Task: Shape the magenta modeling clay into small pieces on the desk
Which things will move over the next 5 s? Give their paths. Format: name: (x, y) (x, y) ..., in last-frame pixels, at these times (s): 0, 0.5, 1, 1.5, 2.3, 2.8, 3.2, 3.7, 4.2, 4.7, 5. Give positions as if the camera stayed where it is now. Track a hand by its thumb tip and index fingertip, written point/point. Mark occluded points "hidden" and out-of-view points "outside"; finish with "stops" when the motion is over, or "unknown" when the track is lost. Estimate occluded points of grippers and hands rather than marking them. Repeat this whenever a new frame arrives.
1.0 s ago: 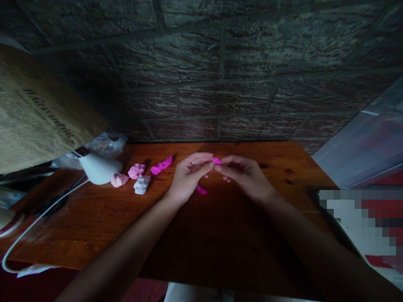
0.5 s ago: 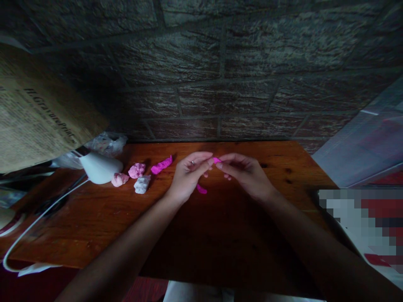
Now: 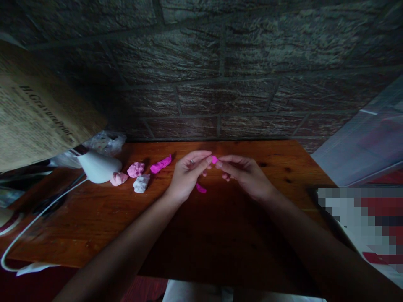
left hand: (214, 161)/(211, 155) (215, 162)/(212, 157) (216, 164)/(215, 159) (218, 164)/(216, 162) (218, 164)/(215, 161) (216, 162)/(214, 160) (217, 164)/(216, 159) (217, 165)/(216, 162) stops

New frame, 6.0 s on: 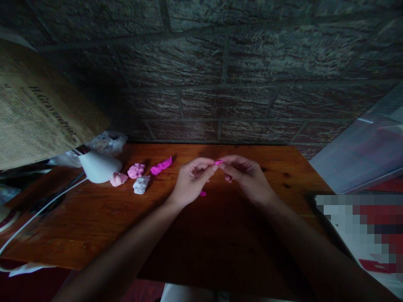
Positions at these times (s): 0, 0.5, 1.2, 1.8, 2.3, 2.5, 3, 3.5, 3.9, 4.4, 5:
small magenta clay piece: (218, 163) (219, 162) (218, 160) (219, 163) (219, 163) (220, 160) (217, 162) (219, 165) (216, 161) (215, 164) (214, 176)
left hand: (219, 167)/(216, 166) (220, 167)/(217, 165) (218, 167)/(217, 165) (219, 169)/(217, 165) (219, 168)/(217, 166) (219, 168)/(218, 166) (219, 167)/(216, 161) (219, 169)/(219, 166) (216, 166)/(218, 163) (217, 170)/(213, 167) (205, 191)/(207, 189)
right hand: (219, 166)/(219, 163) (219, 165)/(220, 161) (217, 168)/(218, 164) (218, 169)/(219, 166) (219, 166)/(218, 164) (219, 165)/(218, 163) (218, 168)/(217, 165) (218, 169)/(220, 166) (219, 167)/(221, 164) (216, 167)/(211, 166) (210, 179)/(210, 175)

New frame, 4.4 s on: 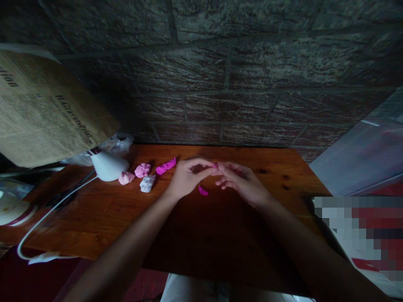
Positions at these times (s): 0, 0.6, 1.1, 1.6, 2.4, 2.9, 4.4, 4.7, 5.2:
small magenta clay piece: (216, 166) (215, 177) (214, 174) (214, 172) (226, 160) (218, 167) (217, 170) (216, 172) (219, 174)
small curved magenta clay strip: (203, 191) (205, 186) (209, 172) (212, 172) hidden hidden hidden hidden hidden
left hand: (218, 171)/(215, 169) (206, 191)/(209, 189) (213, 176)/(212, 173) (216, 178)/(217, 174) (201, 171)/(204, 174) (205, 169)/(207, 169) (216, 169)/(217, 170) (216, 170)/(219, 170) (218, 177)/(225, 165)
right hand: (217, 169)/(213, 168) (212, 180)/(211, 176) (213, 175)/(209, 170) (215, 176)/(214, 171) (230, 160)/(226, 156) (222, 170)/(221, 162) (219, 172)/(215, 162) (217, 175)/(210, 168) (218, 172)/(213, 174)

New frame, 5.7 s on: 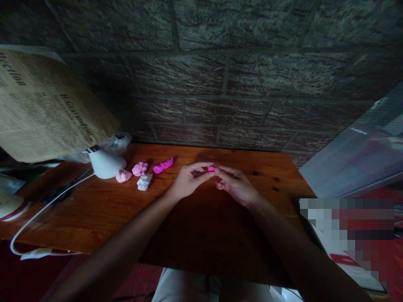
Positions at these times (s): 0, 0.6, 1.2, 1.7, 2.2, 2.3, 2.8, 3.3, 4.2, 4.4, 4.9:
left hand: (215, 176)/(215, 165) (213, 172)/(213, 163) (212, 170)/(210, 157) (213, 169)/(212, 166) (214, 173)/(214, 168) (216, 176)/(215, 169) (213, 172)/(210, 173) (216, 173)/(216, 175) (214, 175)/(213, 175) (214, 173)/(210, 176) (211, 174)/(213, 172)

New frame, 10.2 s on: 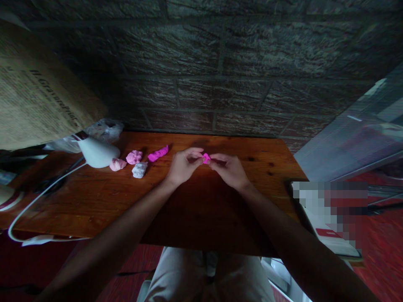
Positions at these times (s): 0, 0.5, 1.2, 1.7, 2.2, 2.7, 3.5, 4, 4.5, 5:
left hand: (206, 158)/(205, 152) (206, 161)/(208, 162) (211, 162)/(213, 159) (210, 156)/(210, 158) (210, 161)/(209, 158) (212, 159)/(211, 160) (213, 160)/(210, 157) (206, 162)/(211, 164) stops

